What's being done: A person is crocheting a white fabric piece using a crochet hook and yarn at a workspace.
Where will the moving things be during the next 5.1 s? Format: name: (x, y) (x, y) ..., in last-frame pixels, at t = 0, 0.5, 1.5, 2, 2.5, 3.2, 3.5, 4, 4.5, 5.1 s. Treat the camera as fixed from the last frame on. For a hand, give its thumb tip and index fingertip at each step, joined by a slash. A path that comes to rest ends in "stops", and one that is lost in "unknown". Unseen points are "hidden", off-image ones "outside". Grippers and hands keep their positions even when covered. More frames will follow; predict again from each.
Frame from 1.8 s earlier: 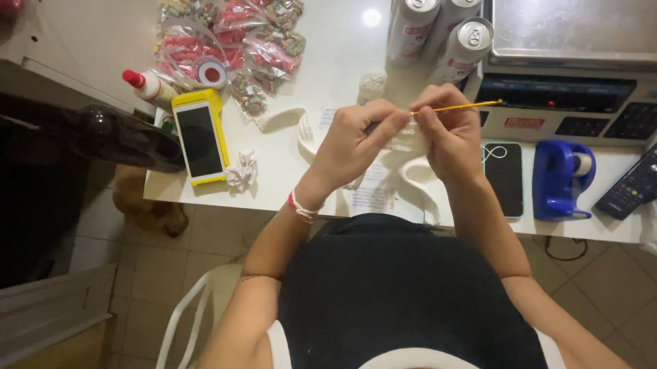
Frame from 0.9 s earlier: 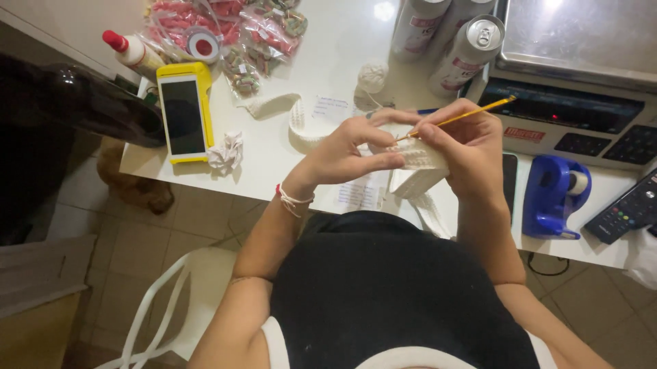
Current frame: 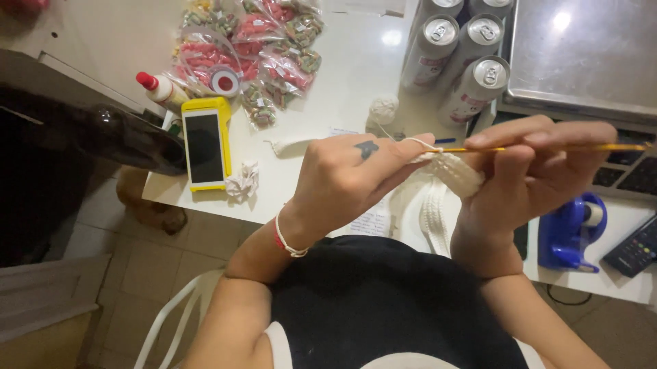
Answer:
gold crochet hook: (534, 149) (552, 161) (542, 151) (519, 164) (499, 161) (501, 128) (494, 128) (546, 161) (489, 206) (526, 152)
white crocheted fabric strip: (452, 174) (463, 169) (463, 176) (460, 179) (457, 181) (422, 198) (433, 177) (434, 176) (438, 168) (444, 169)
left hand: (423, 157)/(428, 140) (427, 140)/(428, 134) (432, 171)/(434, 154) (434, 156)/(423, 141) (431, 181)/(438, 155) (422, 191)/(424, 189) (425, 176)/(429, 158) (436, 162)/(430, 145) (431, 161)/(422, 138) (433, 175)/(427, 159)
right hand: (520, 148)/(538, 138) (544, 159)/(556, 156) (550, 143)/(554, 149) (515, 161)/(536, 163) (498, 157)/(526, 155) (515, 116)/(514, 116) (504, 119)/(509, 116) (533, 151)/(564, 152) (489, 218)/(517, 227) (530, 151)/(548, 146)

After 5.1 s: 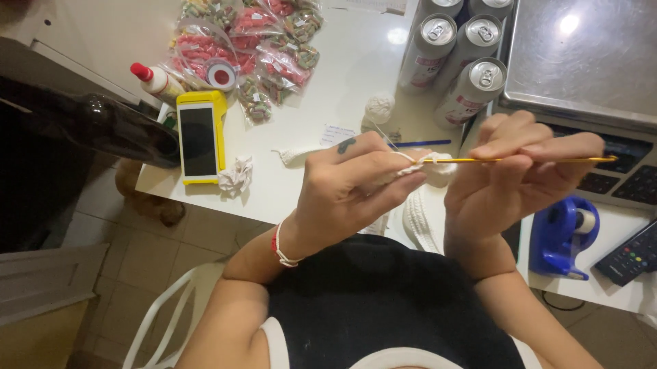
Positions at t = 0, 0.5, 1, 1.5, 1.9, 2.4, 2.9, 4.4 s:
gold crochet hook: (513, 160) (491, 147) (449, 173) (501, 133) (480, 127) (529, 158) (479, 193) (449, 178)
white crocheted fabric strip: (431, 174) (428, 178) (418, 178) (418, 194) (417, 193) (422, 175) (425, 169) (424, 184)
left hand: (420, 179)/(414, 163) (424, 169)/(421, 155) (414, 157)/(420, 135) (414, 185)/(413, 185) (417, 186)/(418, 178) (427, 167)/(418, 151) (419, 161)/(407, 152) (418, 164)/(418, 152)
right hand: (516, 159)/(536, 155) (500, 134)/(512, 143) (438, 174)/(449, 178) (512, 127)/(513, 126) (491, 110)/(495, 120) (514, 148)/(538, 151) (490, 205)/(521, 213) (445, 185)/(468, 193)

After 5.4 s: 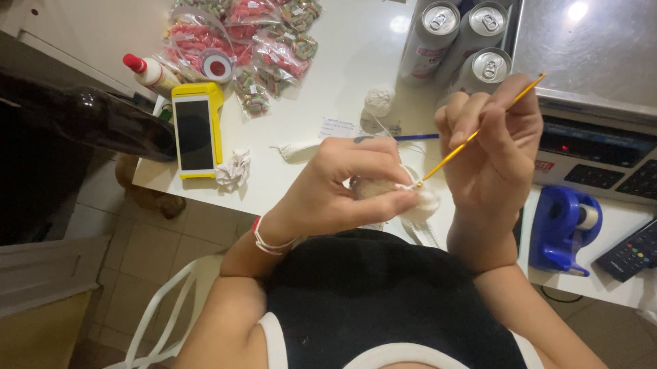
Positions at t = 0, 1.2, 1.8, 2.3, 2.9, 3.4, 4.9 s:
gold crochet hook: (479, 131) (437, 116) (430, 107) (424, 119) (417, 112) (412, 114) (480, 118)
white crocheted fabric strip: (411, 199) (414, 162) (408, 152) (406, 163) (398, 161) (400, 157) (426, 173)
left hand: (419, 200)/(415, 194) (366, 127)/(382, 102) (384, 149)/(387, 136) (387, 135)/(392, 137) (373, 127)/(381, 144) (373, 181)/(374, 165) (403, 162)/(412, 140)
right hand: (492, 108)/(494, 122) (431, 101)/(442, 111) (423, 91)/(434, 97) (411, 110)/(420, 119) (405, 105)/(409, 111) (402, 103)/(403, 109) (487, 102)/(497, 115)

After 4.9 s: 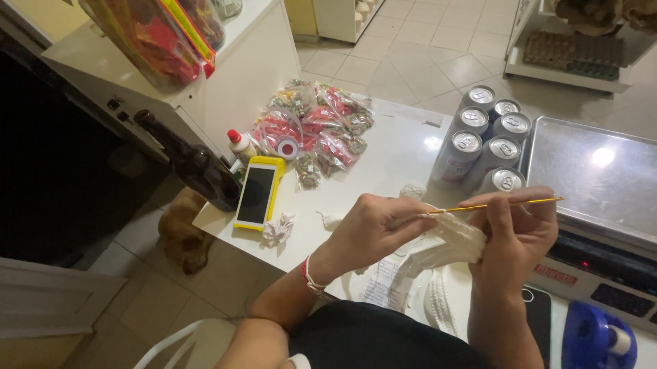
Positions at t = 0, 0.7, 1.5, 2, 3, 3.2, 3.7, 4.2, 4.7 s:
gold crochet hook: (491, 206) (502, 216) (498, 217) (500, 215) (493, 216) stops
left hand: (432, 228)/(440, 214) (431, 230)/(441, 214) (433, 241)/(443, 235) (433, 233)/(447, 216) (430, 237)/(441, 224) stops
right hand: (495, 195)/(504, 206) (501, 208)/(514, 214) (508, 209)/(511, 216) (503, 205)/(509, 215) (479, 214)/(488, 212) (480, 214)/(491, 215) (481, 211)/(496, 211) (486, 209)/(498, 211) (486, 207)/(498, 211)

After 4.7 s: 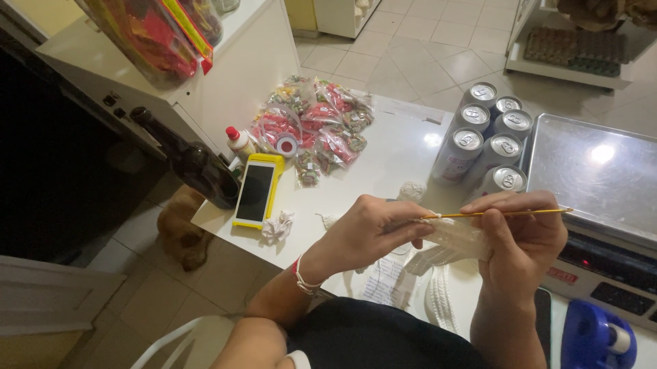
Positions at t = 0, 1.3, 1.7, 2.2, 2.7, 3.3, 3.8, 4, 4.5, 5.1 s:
gold crochet hook: (495, 214) (498, 212) (497, 212) (497, 211) (495, 211) (495, 212) (494, 213) (492, 212) (488, 211) (483, 204)
white crocheted fabric strip: (454, 241) (456, 238) (456, 239) (455, 238) (453, 237) (454, 238) (454, 238) (453, 238) (448, 239) (442, 232)
left hand: (429, 237)/(442, 219) (430, 233)/(441, 215) (431, 232)/(441, 217) (430, 232)/(442, 215) (428, 230)/(441, 214) (427, 233)/(440, 215) (428, 233)/(440, 216) (428, 233)/(438, 216) (423, 231)/(436, 214) (421, 221)/(429, 218)
right hand: (488, 206)/(500, 211) (485, 207)/(500, 209) (484, 206)/(500, 209) (485, 205)/(501, 208) (482, 206)/(498, 208) (482, 207)/(499, 208) (482, 207)/(501, 209) (482, 205)/(498, 210) (475, 207)/(491, 207) (463, 201)/(480, 204)

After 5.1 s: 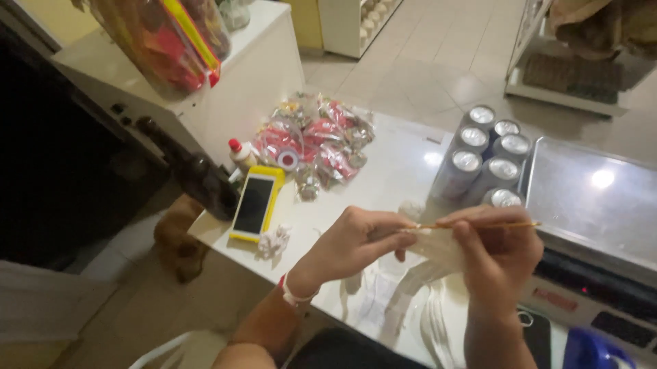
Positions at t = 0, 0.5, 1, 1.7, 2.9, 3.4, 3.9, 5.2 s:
gold crochet hook: (476, 225) (455, 194) (438, 188) (437, 190) (444, 202) (452, 196) (456, 202) (492, 205)
white crocheted fabric strip: (435, 252) (415, 216) (406, 211) (418, 218) (422, 227) (424, 232) (428, 237) (425, 218)
left hand: (415, 240)/(423, 237) (394, 208)/(397, 210) (384, 204)/(391, 196) (402, 218)/(406, 211) (404, 222)/(413, 211) (406, 223)/(415, 207) (408, 228)/(414, 217) (418, 200)/(415, 191)
right hand: (457, 222)/(473, 226) (434, 194)/(449, 196) (427, 186)/(437, 188) (431, 188)/(440, 189) (439, 199)/(446, 201) (453, 191)/(453, 196) (453, 197)/(456, 202) (488, 200)/(501, 203)

